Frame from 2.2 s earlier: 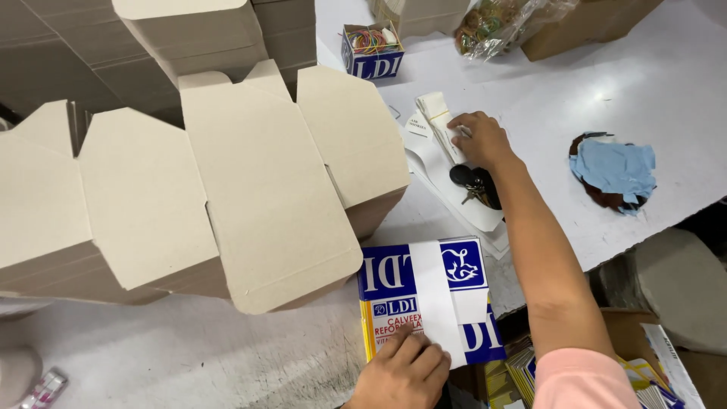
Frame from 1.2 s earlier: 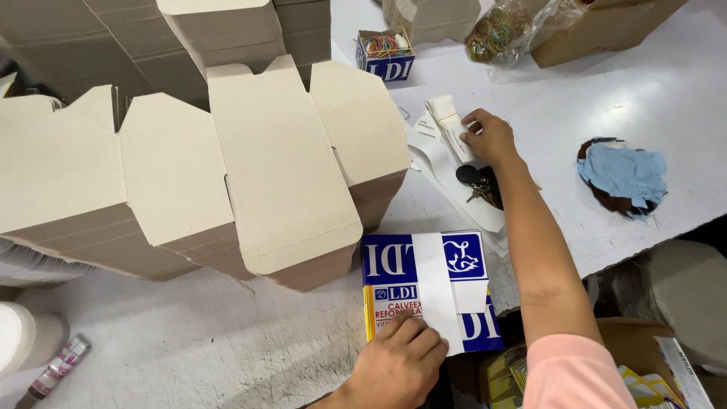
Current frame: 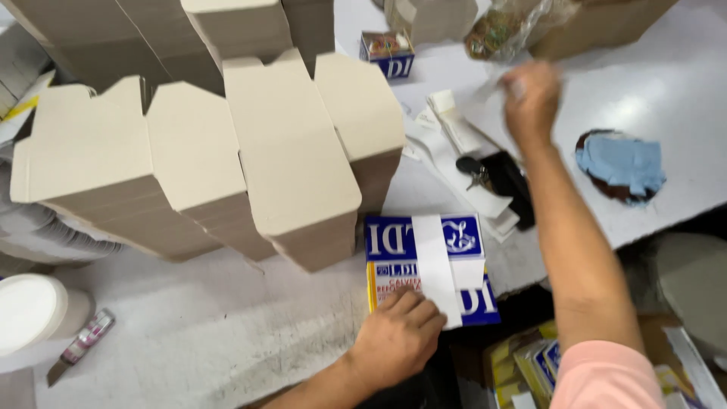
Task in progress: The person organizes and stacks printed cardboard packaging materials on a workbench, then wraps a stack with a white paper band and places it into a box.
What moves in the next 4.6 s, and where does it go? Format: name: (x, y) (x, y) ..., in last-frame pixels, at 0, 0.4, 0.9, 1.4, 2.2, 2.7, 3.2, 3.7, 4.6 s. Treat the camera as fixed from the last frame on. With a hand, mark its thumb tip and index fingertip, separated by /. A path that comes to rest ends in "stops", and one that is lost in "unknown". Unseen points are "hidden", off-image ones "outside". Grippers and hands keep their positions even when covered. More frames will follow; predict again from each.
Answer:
short white adhesive strip: (486, 91) (571, 255) (466, 337) (448, 329) (452, 323) (450, 320) (449, 314) (447, 304) (446, 294)
left hand: (432, 339)/(440, 325) (426, 331)/(442, 313) (437, 333)/(446, 293) (431, 330)/(453, 304) (429, 329)/(446, 308) (422, 334)/(446, 308) (423, 334)/(444, 309) (425, 332)/(442, 308) (377, 284)/(362, 250)
right hand: (507, 90)/(508, 87) (585, 251)/(598, 244) (475, 349)/(476, 359) (452, 341)/(454, 349) (454, 333)/(455, 339) (454, 333)/(454, 339) (445, 323)/(446, 328) (444, 318)/(452, 326) (535, 279)/(526, 270)

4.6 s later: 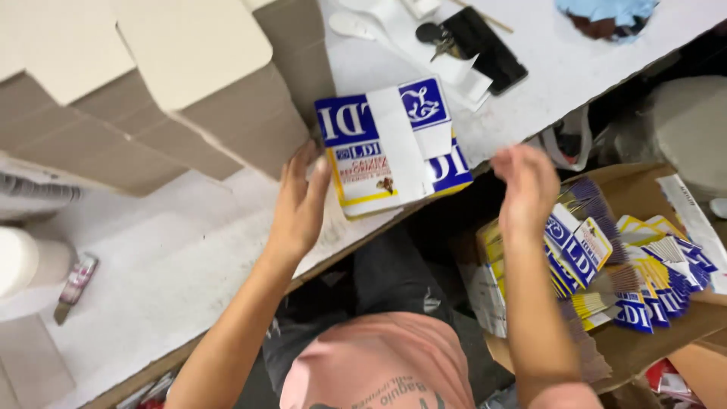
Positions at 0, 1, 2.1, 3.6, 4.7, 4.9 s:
paper-banded stack of LDI cartons: (391, 148) (392, 166) (320, 215) (288, 221) (529, 84) outside
short white adhesive strip: (416, 184) hidden hidden (290, 238) hidden hidden
left hand: (342, 183)/(323, 152) (342, 221)/(297, 149) (281, 285)/(240, 187) (249, 284)/(200, 199) (396, 90)/(389, 76) (386, 108)/(382, 98)
right hand: (507, 160)/(498, 154) (436, 204)/(444, 155) (367, 241)/(353, 197) (346, 249)/(329, 196) (575, 153)/(555, 123) (561, 39)/(547, 29)

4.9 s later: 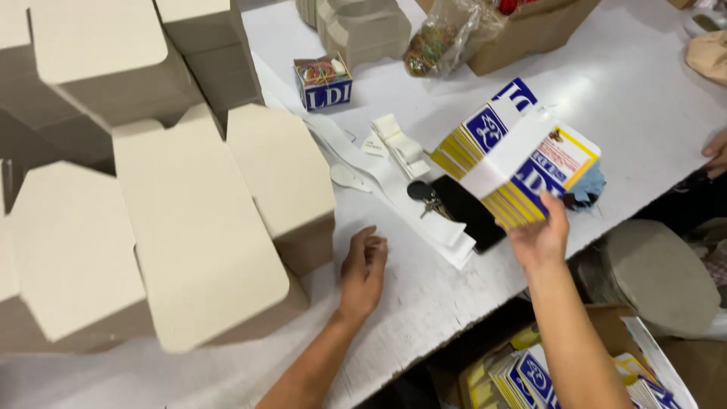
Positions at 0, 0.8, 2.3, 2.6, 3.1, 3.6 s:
paper-banded stack of LDI cartons: (517, 157) (451, 71) (458, 93) hidden hidden hidden
thick stack of folded LDI cartons: (528, 381) (528, 381) (528, 381) (528, 381) (528, 405) (519, 398)
left hand: (379, 243)/(375, 229) (385, 254)/(383, 239) (386, 246)/(383, 233) (383, 258)/(380, 242) (368, 252)/(365, 238) (369, 252)/(367, 237)
right hand: (546, 195)/(531, 180) (460, 86)/(455, 91) (462, 233)/(476, 217) (497, 345)/(514, 333) outside outside

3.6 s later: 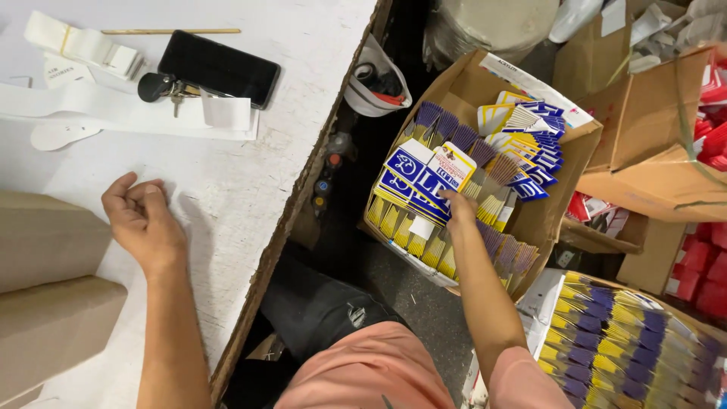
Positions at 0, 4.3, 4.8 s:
small bunch of folded LDI cartons: (526, 157) (514, 137) (515, 139)
right hand: (438, 191)/(441, 187) (500, 165)/(503, 138) (503, 166)/(502, 140)

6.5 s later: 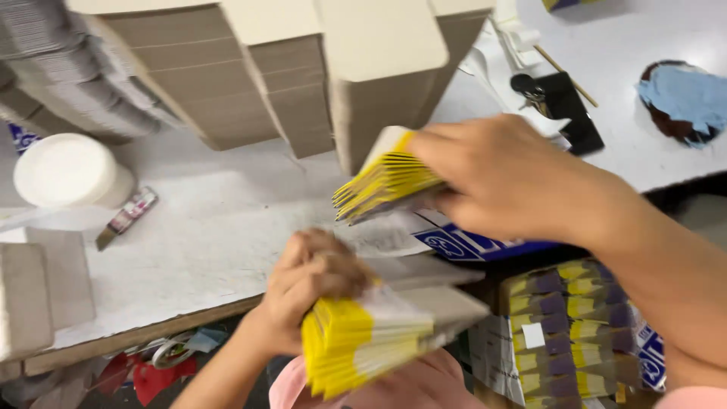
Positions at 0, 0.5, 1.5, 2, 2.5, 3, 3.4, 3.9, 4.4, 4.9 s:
thick stack of folded LDI cartons: (381, 329) (373, 205) (367, 225) (362, 211) (363, 213) (355, 220) (345, 221) (344, 225) (344, 209) (337, 211)
small bunch of folded LDI cartons: (420, 193) (369, 154) (364, 168) (354, 154) (357, 155) (350, 163) (341, 167) (341, 174) (340, 161) (331, 156)
single folded LDI carton: hidden hidden hidden hidden hidden hidden hidden (355, 154) (403, 143) (517, 144)
left hand: (363, 315)/(353, 283) (335, 231)/(283, 154) (346, 255)/(277, 160) (345, 243)/(284, 162) (344, 248)/(328, 204) (345, 250)/(329, 215) (338, 251)/(327, 228) (338, 252)/(327, 225) (340, 242)/(330, 218) (338, 239)/(328, 211)
right hand: (439, 199)/(422, 158) (427, 197)/(430, 102) (391, 243)/(388, 213) (469, 205)/(440, 144) (488, 191)/(464, 140) (466, 155)/(460, 122) (416, 142)/(428, 104) (402, 159)/(418, 106) (447, 144)/(489, 94) (562, 148)/(573, 139)

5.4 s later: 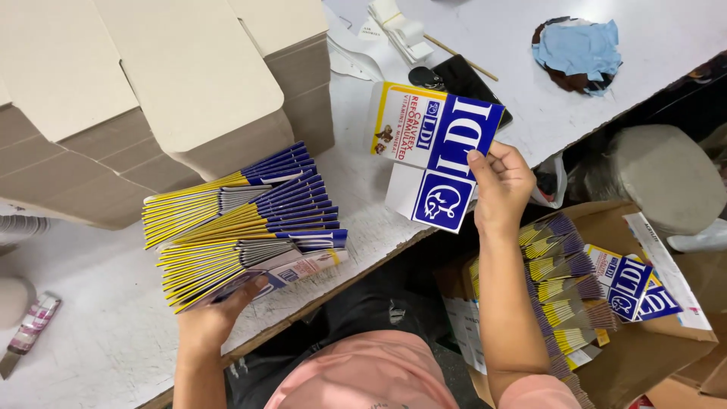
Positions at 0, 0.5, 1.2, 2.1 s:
thick stack of folded LDI cartons: (250, 256) (240, 259) (228, 261) (254, 260)
small bunch of folded LDI cartons: (227, 195) (221, 198) (199, 198) (230, 202)
single folded LDI carton: (435, 153) (418, 148) stops
left hand: (265, 282)/(248, 254) (257, 288)/(242, 260) (237, 296)/(216, 275) (253, 298)/(224, 267)
right hand: (474, 151)/(478, 142) (494, 173)/(519, 159) (436, 213)/(440, 194) (323, 190)/(298, 166)

